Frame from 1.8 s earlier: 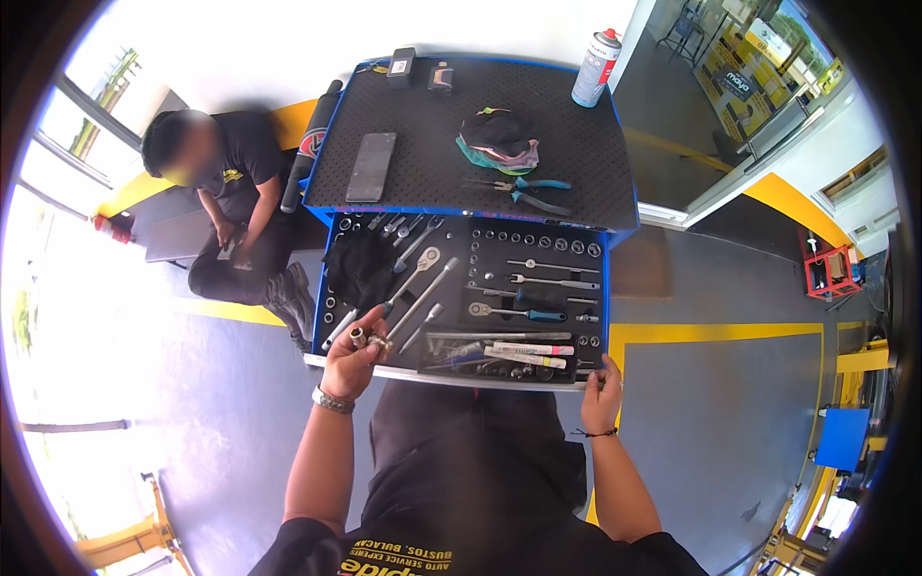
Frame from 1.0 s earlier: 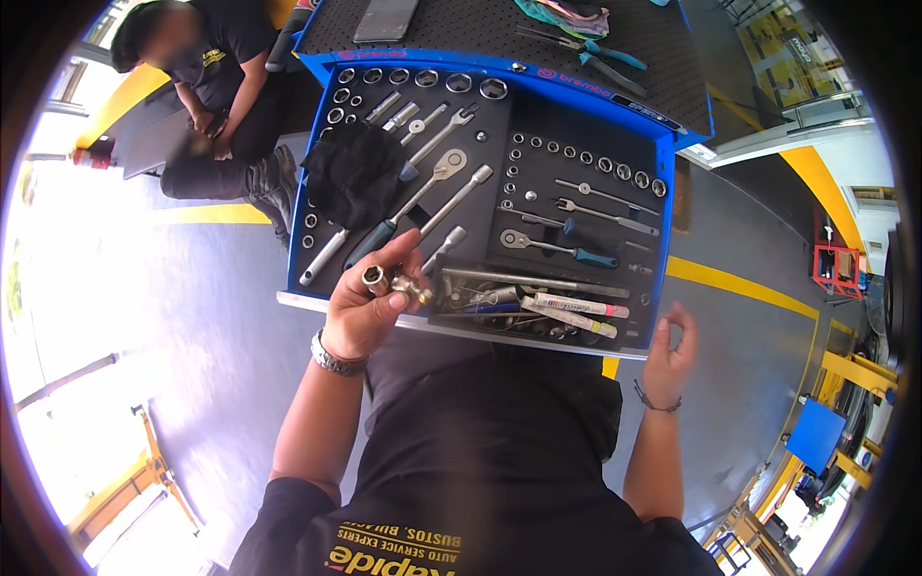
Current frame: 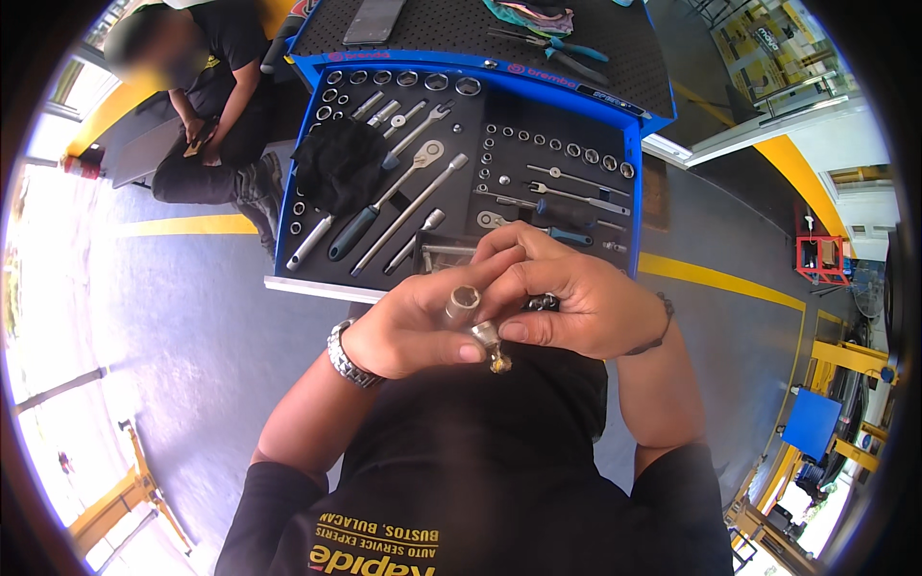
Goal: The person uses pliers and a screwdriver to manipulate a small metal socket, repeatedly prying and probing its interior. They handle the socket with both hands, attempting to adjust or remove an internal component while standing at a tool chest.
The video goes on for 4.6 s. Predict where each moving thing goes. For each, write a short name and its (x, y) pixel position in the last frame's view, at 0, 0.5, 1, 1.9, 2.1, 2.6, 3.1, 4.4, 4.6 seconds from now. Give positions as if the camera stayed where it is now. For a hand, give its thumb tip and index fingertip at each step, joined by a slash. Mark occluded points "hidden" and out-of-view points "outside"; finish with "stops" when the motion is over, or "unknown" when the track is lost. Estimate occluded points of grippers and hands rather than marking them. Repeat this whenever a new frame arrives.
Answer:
steel socket: (462, 302) (455, 295) (447, 302) (452, 427) (452, 428) (460, 434) (468, 410) (487, 401) (496, 394)
knurled metal fitting with brass tip: (490, 344) (491, 343) (483, 356) (503, 436) (498, 439) (500, 445) (508, 425) (527, 389) (528, 383)
left hand: (473, 360)/(510, 265) (478, 344)/(504, 241) (480, 357)/(495, 227) (455, 506)/(487, 314) (458, 505)/(486, 316) (472, 492)/(496, 325) (493, 462)/(498, 317) (511, 431)/(523, 348) (507, 411)/(539, 341)
right hand: (509, 336)/(489, 318) (510, 331)/(498, 322) (503, 358)/(476, 337) (517, 449)/(514, 413) (509, 454)/(505, 424) (510, 459)/(502, 437) (517, 440)/(517, 411) (538, 405)/(541, 371) (547, 395)/(548, 365)

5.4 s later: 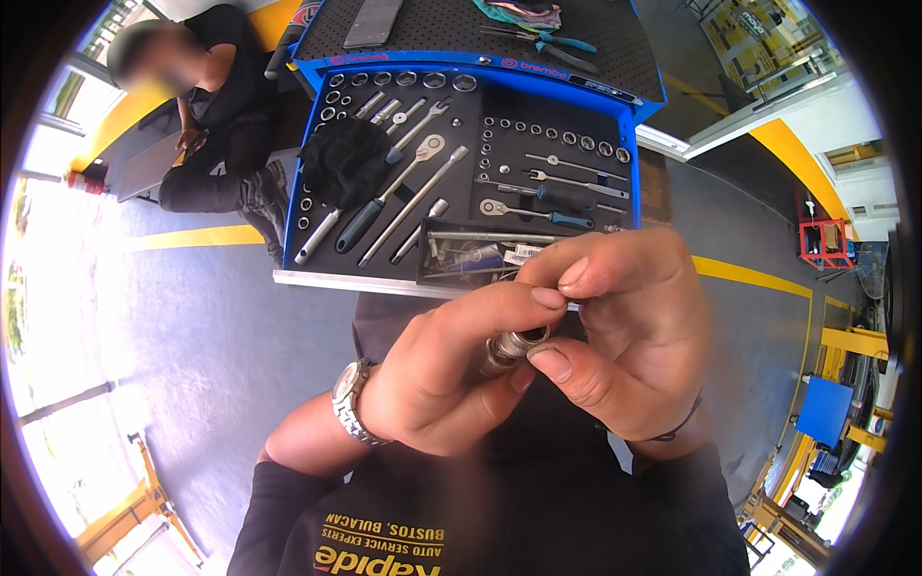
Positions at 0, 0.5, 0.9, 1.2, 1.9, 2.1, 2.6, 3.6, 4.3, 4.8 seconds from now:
steel socket: (503, 350) (493, 356) (479, 339) (475, 324) (503, 343) (459, 314) (387, 297) (413, 297) (445, 320) (444, 351)
knurled metal fitting with brass tip: (527, 337) (507, 348) (491, 325) (489, 305) (515, 331) (466, 299) (389, 284) (423, 282) (459, 306) (462, 338)
teal-handled needle-nose pliers: (543, 40) (543, 40) (543, 40) (543, 40) (543, 40) (543, 40) (543, 40) (612, 61) (590, 295) (558, 341)
left hand: (520, 370)/(545, 306) (512, 360)/(530, 319) (505, 349)/(512, 299) (504, 341)/(499, 280) (528, 338)/(545, 304) (476, 305)/(472, 272) (404, 295)/(392, 261) (437, 302)/(422, 254) (477, 324)/(464, 282) (479, 355)/(472, 319)
right hand: (545, 363)/(579, 271) (532, 369)/(579, 264) (539, 348)/(560, 239) (546, 361)/(550, 308) (542, 366)/(564, 325) (603, 242)/(612, 220) (571, 177)/(581, 166) (635, 63)/(601, 52) (757, 366)/(646, 282) (571, 387)/(577, 297)

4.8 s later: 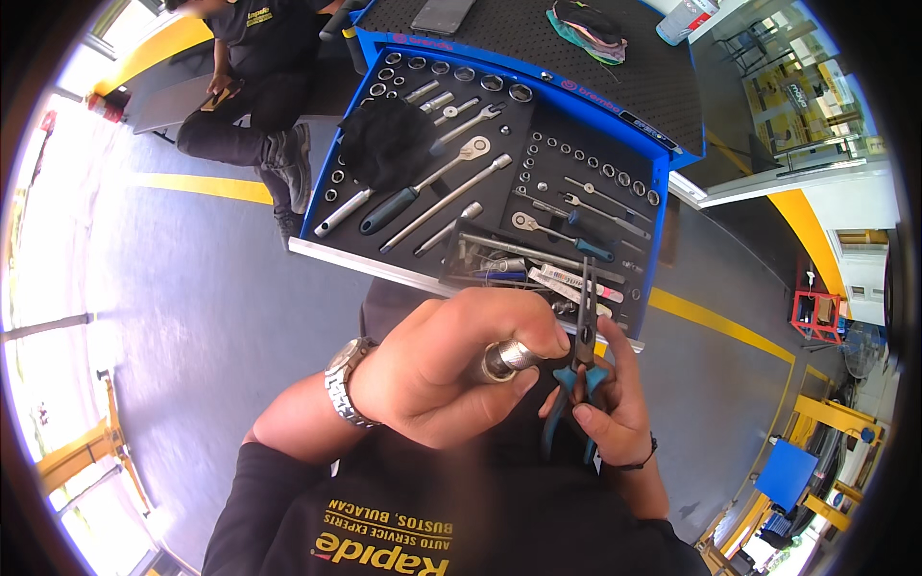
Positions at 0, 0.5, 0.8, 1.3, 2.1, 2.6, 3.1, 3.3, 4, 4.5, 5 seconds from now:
steel socket: (497, 364) (499, 404) (501, 443) (512, 446) (520, 451) (523, 455) (510, 452) (509, 451) (499, 448) (471, 407) (498, 369)
knurled metal fitting with brass tip: (517, 354) (528, 399) (535, 442) (550, 444) (559, 450) (559, 454) (548, 452) (545, 451) (537, 448) (499, 402) (519, 360)
teal-handled needle-nose pliers: (582, 367) (646, 380) (660, 375) (647, 370) (656, 375) (661, 377) (668, 377) (668, 370) (664, 371) (659, 282) (599, 230)
left hand: (523, 371)/(540, 341) (525, 412)/(547, 395) (529, 454)/(556, 438) (535, 463)/(576, 444) (542, 468)/(584, 449) (542, 459)/(588, 451) (535, 458)/(578, 451) (537, 456)/(575, 452) (532, 476)/(560, 459) (500, 425)/(528, 390) (529, 362)/(537, 349)
right hand: (580, 411)/(600, 327) (635, 391)/(663, 386) (654, 388)/(695, 375) (631, 388)/(671, 371) (639, 402)/(683, 379) (641, 404)/(687, 382) (662, 406)/(705, 386) (658, 397)/(698, 375) (653, 406)/(703, 375) (671, 332)/(697, 325) (599, 260)/(608, 235)

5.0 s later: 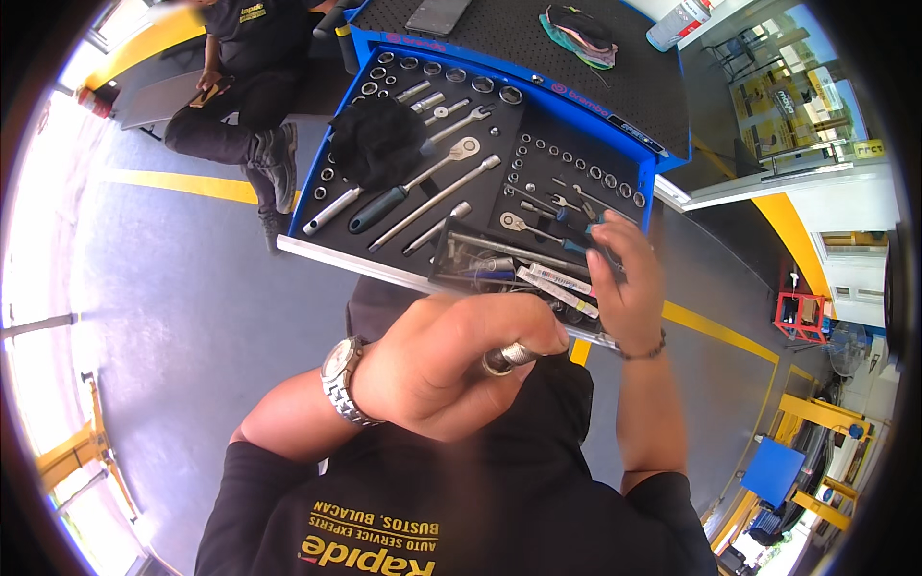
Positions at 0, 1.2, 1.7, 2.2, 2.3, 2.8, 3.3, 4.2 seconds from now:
steel socket: (497, 361) hidden (565, 370) (562, 349) (541, 324) (387, 270) (410, 267) (515, 299)
knurled metal fitting with brass tip: (517, 353) hidden (592, 365) (585, 343) (561, 315) (390, 257) (412, 259) (534, 290)
flathead screwdriver with black and blue handle: (560, 215) (560, 215) (560, 215) (560, 215) (560, 215) (560, 215) (579, 223) (667, 213)
left hand: (526, 355)/(537, 340) (577, 355)/(603, 356) (590, 395)/(611, 358) (585, 359)/(604, 331) (563, 320)/(581, 302) (418, 269)/(404, 232) (435, 270)/(428, 234) (532, 301)/(553, 270)
right hand: (589, 258)/(598, 234) (595, 395)/(639, 313) (583, 383)/(640, 290) (598, 379)/(639, 238) (706, 303)/(709, 183) (631, 273)/(635, 267) (601, 249)/(611, 242) (752, 253)/(739, 217)

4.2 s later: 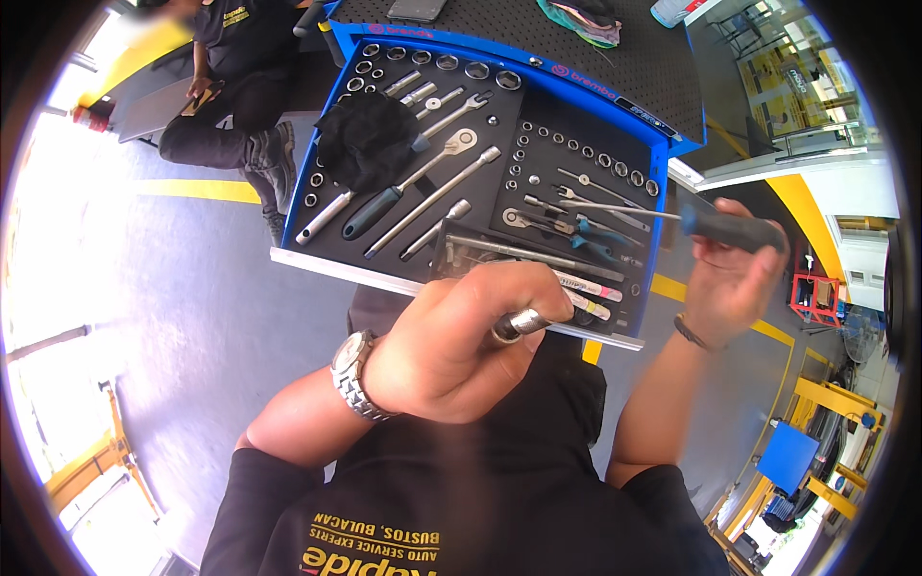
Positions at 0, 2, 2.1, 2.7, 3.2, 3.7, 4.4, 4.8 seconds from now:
steel socket: (507, 330) (506, 513) (506, 517) (536, 516) (537, 500) (576, 450) (578, 445) (575, 467)
knurled metal fitting with brass tip: (529, 320) (522, 495) (522, 500) (559, 497) (562, 482) (617, 426) (611, 429) (608, 455)
flathead screwdriver with black and blue handle: (683, 217) (818, 439) (821, 440) (814, 422) (810, 416) (782, 471) (769, 432) (771, 458)
left hand: (528, 327)/(549, 301) (533, 544)/(566, 490) (531, 555)/(553, 500) (565, 530)/(602, 469) (585, 491)/(615, 450) (614, 443)/(643, 430) (618, 441)/(656, 429) (609, 468)/(651, 474)

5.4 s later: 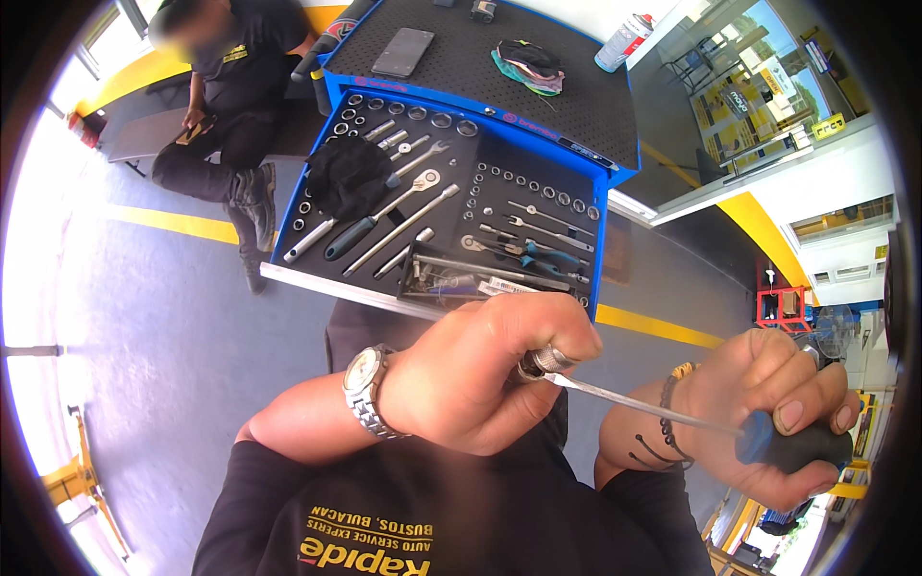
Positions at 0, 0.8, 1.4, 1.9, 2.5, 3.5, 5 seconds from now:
steel socket: (533, 367) (538, 372) (493, 313) (513, 256) (556, 286) (585, 307) (597, 330)
knurled metal fitting with brass tip: (553, 359) (559, 362) (505, 293) (519, 237) (561, 271) (599, 315) (606, 313)
flathead screwdriver with black and blue handle: (716, 428) (724, 443) (539, 232) (539, 222) stops
left hand: (563, 367)/(582, 340) (566, 369)/(586, 347) (512, 322)/(515, 262) (538, 279)/(537, 208) (553, 317)/(588, 245) (578, 346)/(614, 229) (582, 367)/(580, 324)
right hand: (806, 504)/(834, 416) (808, 511)/(840, 422) (561, 224)/(576, 226) (505, 306)/(542, 241) (539, 310)/(564, 269) (622, 311)/(525, 279) (627, 260)/(545, 237)

